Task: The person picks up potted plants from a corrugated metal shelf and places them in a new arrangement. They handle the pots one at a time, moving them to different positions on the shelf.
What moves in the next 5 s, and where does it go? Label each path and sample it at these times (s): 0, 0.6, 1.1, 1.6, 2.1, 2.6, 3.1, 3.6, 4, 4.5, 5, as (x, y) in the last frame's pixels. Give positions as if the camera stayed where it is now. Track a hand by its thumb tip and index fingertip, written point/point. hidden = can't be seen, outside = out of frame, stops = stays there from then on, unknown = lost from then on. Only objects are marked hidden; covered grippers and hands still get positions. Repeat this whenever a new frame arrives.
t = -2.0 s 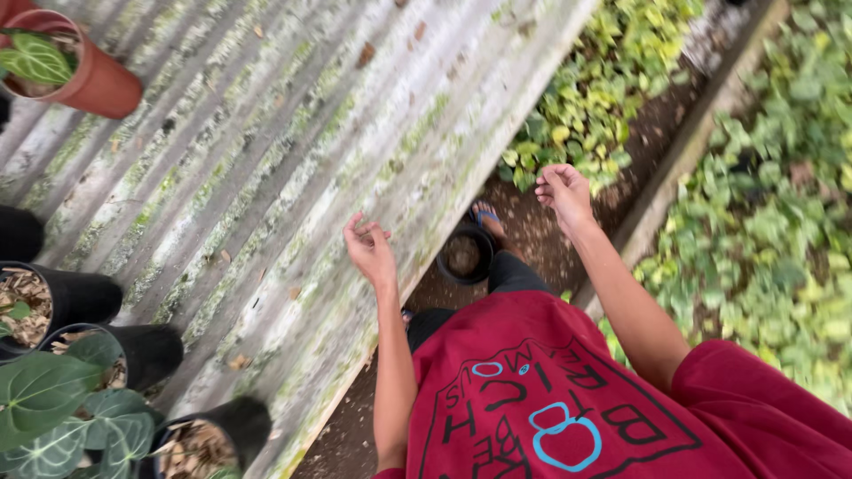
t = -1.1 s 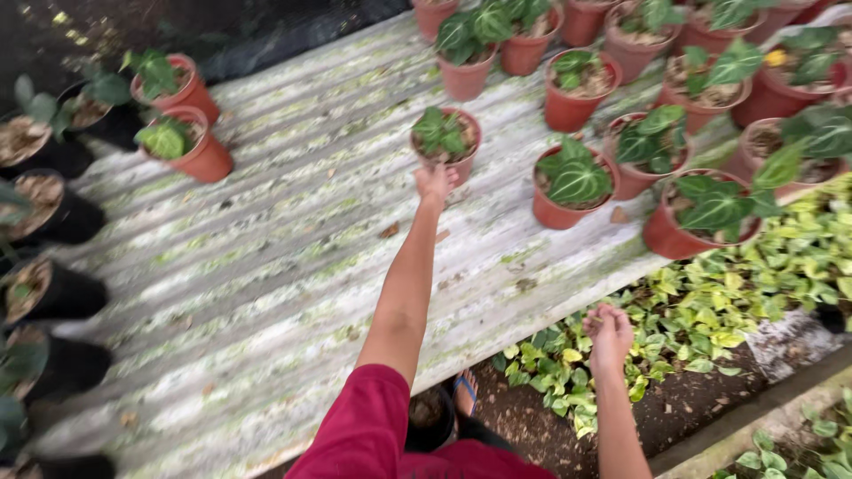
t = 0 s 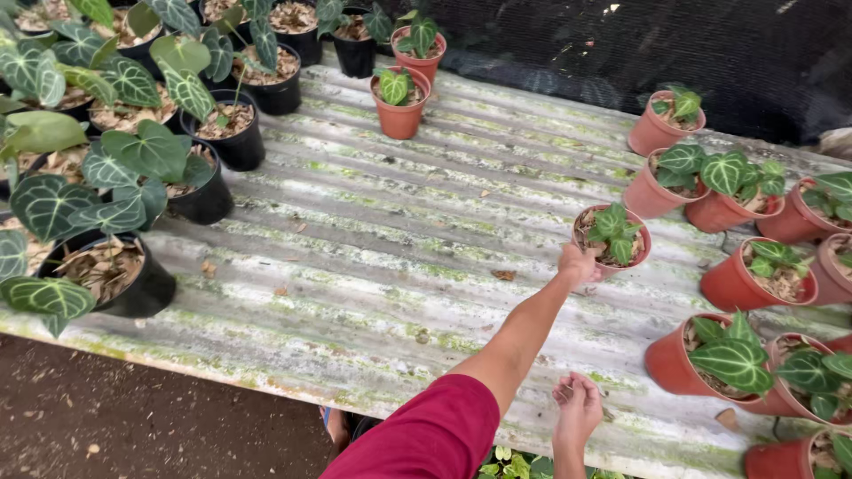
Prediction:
pale pink pot with small-leaved plant: (610, 239) (406, 135) (389, 143) (389, 139) (391, 138) (398, 130) (401, 143) stops
red pot with broad veined leaves: (706, 359) (706, 359) (706, 359) (706, 359) (706, 359) (706, 359) (706, 359) (651, 332) (451, 255) (390, 204) (389, 195)
left hand: (595, 249)/(587, 252) (395, 157)/(394, 161) (373, 155)/(372, 159) (374, 153)/(371, 155) (379, 152)/(389, 163) (387, 149)/(391, 162) (467, 269)/(472, 274) (487, 279)/(492, 283) (416, 240)/(421, 248) (357, 209)/(355, 204) (363, 201)/(360, 197)
right hand: (579, 381)/(575, 376) (538, 362)/(536, 358) (524, 340)/(524, 343) (524, 342)/(524, 345) (528, 343)/(528, 348) (523, 347)/(525, 349) (662, 377)/(661, 378) (656, 354)/(668, 360) (481, 275)/(480, 268) (427, 262)/(441, 248) (475, 284)/(470, 278)

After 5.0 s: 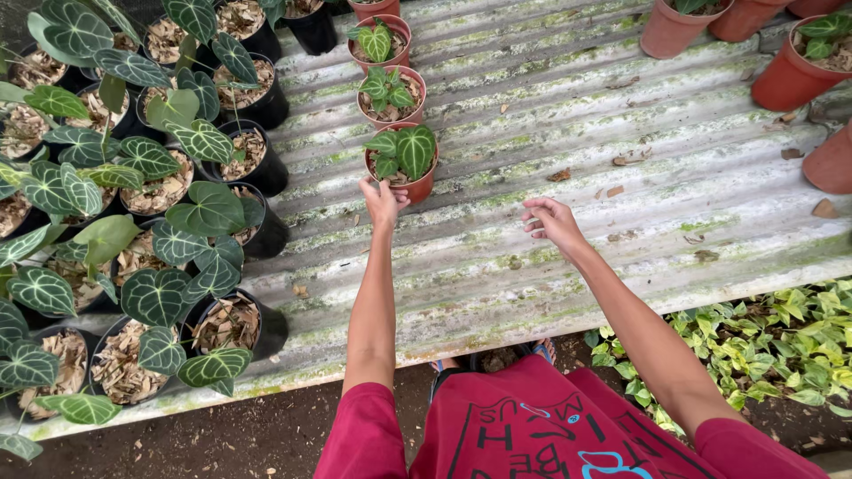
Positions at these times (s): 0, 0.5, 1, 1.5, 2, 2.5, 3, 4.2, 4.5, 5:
left hand: (384, 181)/(378, 178) (382, 182)/(376, 178) (380, 186)/(374, 180) (380, 192)/(375, 188) (382, 183)/(376, 178) (383, 181)/(376, 176) (378, 177)/(375, 172) (586, 223)/(587, 210) (604, 243)/(606, 234) (580, 256)/(586, 249)
right hand: (534, 209)/(525, 206) (548, 210)/(537, 208) (568, 220)/(557, 216) (568, 219)/(558, 215) (585, 231)/(575, 227) (601, 233)/(592, 229) (603, 234)/(595, 230) (785, 275)/(781, 269) outside outside

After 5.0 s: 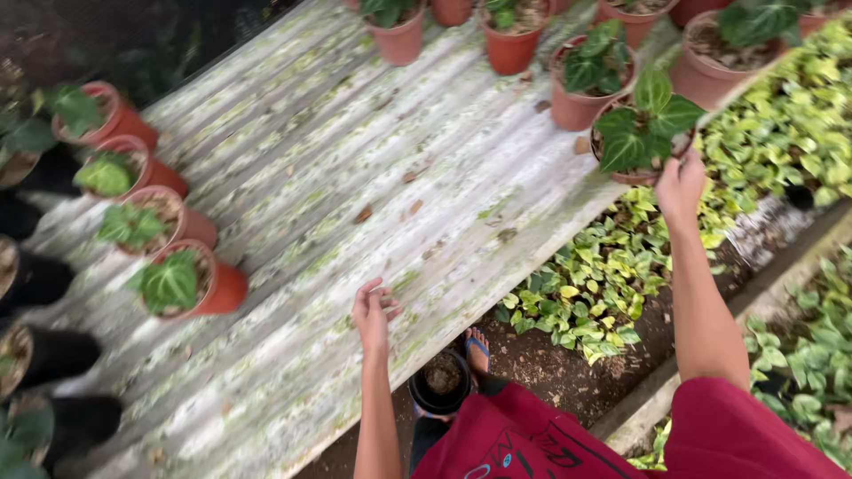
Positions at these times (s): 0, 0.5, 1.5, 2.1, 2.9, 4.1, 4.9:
red pot with broad veined leaves: (193, 281) (193, 281) (193, 281) (193, 281) (193, 281) (193, 281) (172, 273)
terracotta pot with tall pointed leaf: (643, 140) (346, 272) (212, 348) (211, 337) (215, 337) (227, 344) (227, 344)
left hand: (374, 293)/(379, 282) (326, 319)/(327, 307) (193, 376)/(190, 369) (189, 364)/(187, 356) (192, 364)/(192, 354) (131, 374)/(142, 365) (152, 299)/(161, 300)
right hand: (674, 158)/(667, 154) (387, 267)/(379, 264) (365, 310)/(358, 308) (378, 304)/(370, 303) (392, 296)/(382, 295) (410, 290)/(401, 289) (445, 260)/(437, 258)

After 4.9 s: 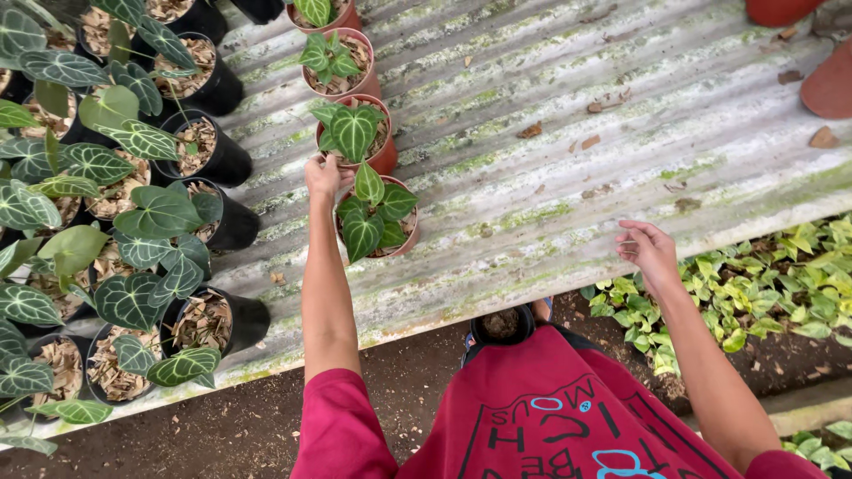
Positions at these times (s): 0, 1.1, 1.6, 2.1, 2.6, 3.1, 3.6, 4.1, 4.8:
red pot with broad veined leaves: (357, 134) (372, 144) stops
pink pot with dark and light leaves: (831, 82) (831, 82) (831, 82) (831, 82) outside (523, 237) (401, 298) (390, 303) (391, 317)
left hand: (332, 152)/(336, 155) (305, 160)/(293, 149) (542, 214)/(537, 194) (610, 203)/(608, 189) (604, 197)/(603, 187) (486, 271)/(484, 262) (402, 338)/(389, 334) (392, 333)/(378, 330) (399, 340)/(383, 340)
right hand: (633, 230)/(623, 223) (620, 215)/(608, 208) (649, 193)/(639, 184) outside outside (542, 191)/(540, 206) (453, 251)/(437, 251) (525, 210)/(512, 211) (545, 206)/(531, 208)

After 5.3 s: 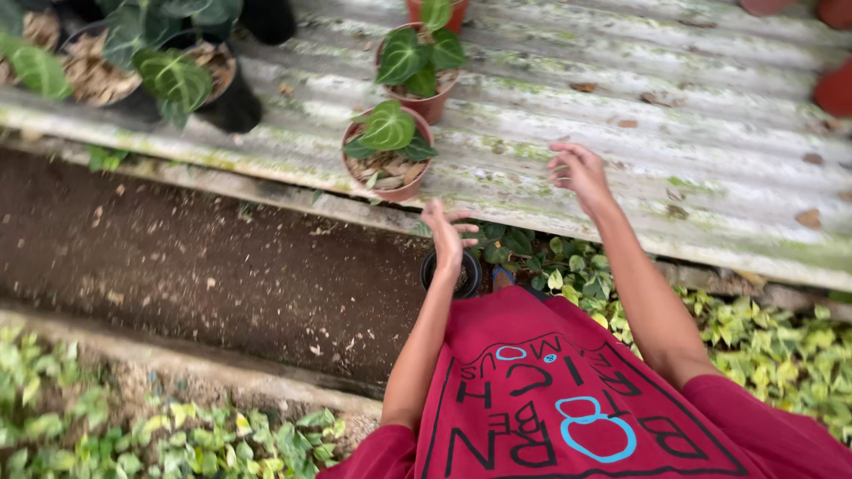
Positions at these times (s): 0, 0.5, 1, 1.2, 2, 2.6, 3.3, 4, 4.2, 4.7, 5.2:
red pot with small green plant: outside outside outside outside (753, 13) (601, 19) outside outside outside outside outside
left hand: (435, 200)/(436, 198) (560, 181)/(564, 166) (577, 171)/(579, 162) (564, 171)/(564, 163) (646, 99)/(612, 89) (529, 104)/(510, 89) (563, 80)/(548, 61) (564, 71)/(544, 64) (565, 69)/(545, 67) (567, 63)/(545, 60) (560, 80)/(542, 73)
right hand: (561, 152)/(549, 147) (649, 177)/(651, 193) outside outside (690, 92)/(686, 77) (589, 91)/(587, 80) outside outside outside outside outside

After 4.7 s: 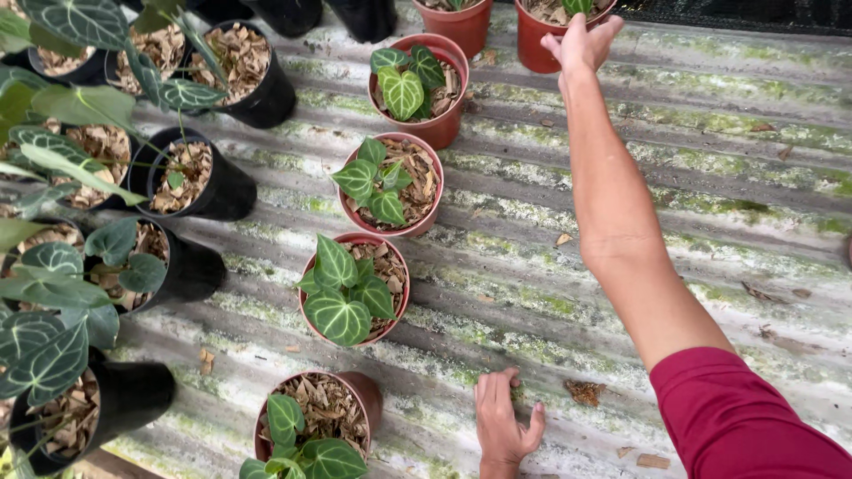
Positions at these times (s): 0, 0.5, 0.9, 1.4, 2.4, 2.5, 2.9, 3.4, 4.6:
pale pink pot with yellow-green leaf: outside outside outside outside (745, 40) stops
pale pink pot with two large veined leaves: outside outside outside outside outside outside outside (849, 94) (783, 48)
left hand: (540, 402)/(515, 374) (532, 411)/(512, 384) (534, 415)/(514, 387) (538, 407)/(517, 383) (614, 256)/(600, 211) (624, 250)/(600, 208) (627, 255)/(592, 209) stops
right hand: (582, 18)/(599, 14) (690, 42)/(703, 46) outside outside (720, 162)/(713, 155) (778, 237)/(772, 221) outside outside (836, 39)/(822, 38)

